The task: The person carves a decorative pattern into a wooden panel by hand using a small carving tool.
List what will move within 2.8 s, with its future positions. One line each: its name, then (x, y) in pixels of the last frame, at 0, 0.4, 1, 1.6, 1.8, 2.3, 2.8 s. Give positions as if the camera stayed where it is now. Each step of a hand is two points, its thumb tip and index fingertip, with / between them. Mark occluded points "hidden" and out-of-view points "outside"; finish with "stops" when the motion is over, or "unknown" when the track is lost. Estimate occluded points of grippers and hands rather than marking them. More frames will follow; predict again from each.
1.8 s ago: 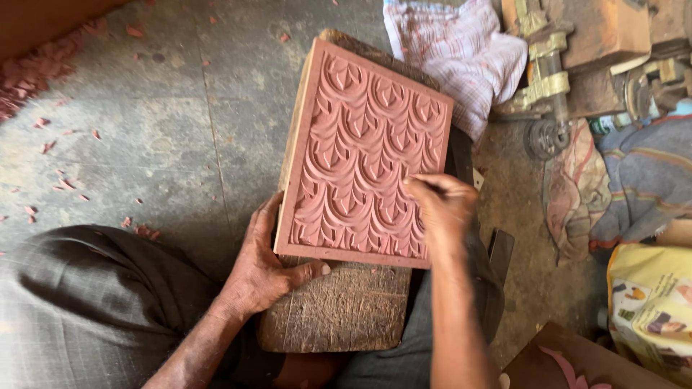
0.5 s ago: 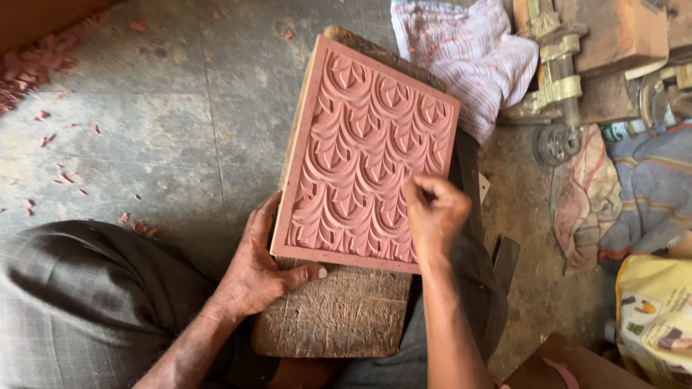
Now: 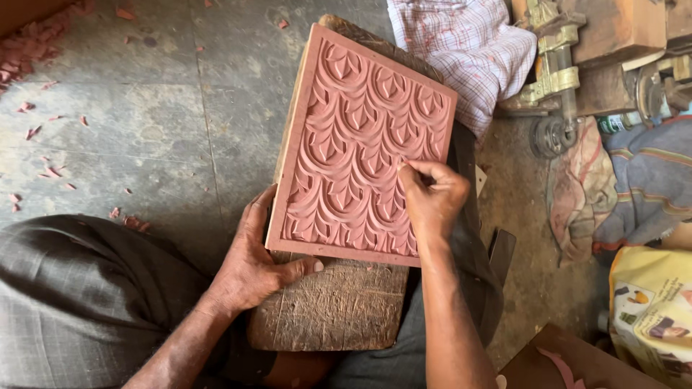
small carving tool: (404, 164) (406, 168) (404, 179) (428, 166) (426, 180) (409, 179) (404, 177)
right hand: (407, 173)/(412, 170) (409, 176)/(413, 172) (411, 180)/(413, 173) (431, 169)/(435, 163) (423, 184)/(426, 177) (410, 182)/(412, 180) (408, 184)/(411, 178)

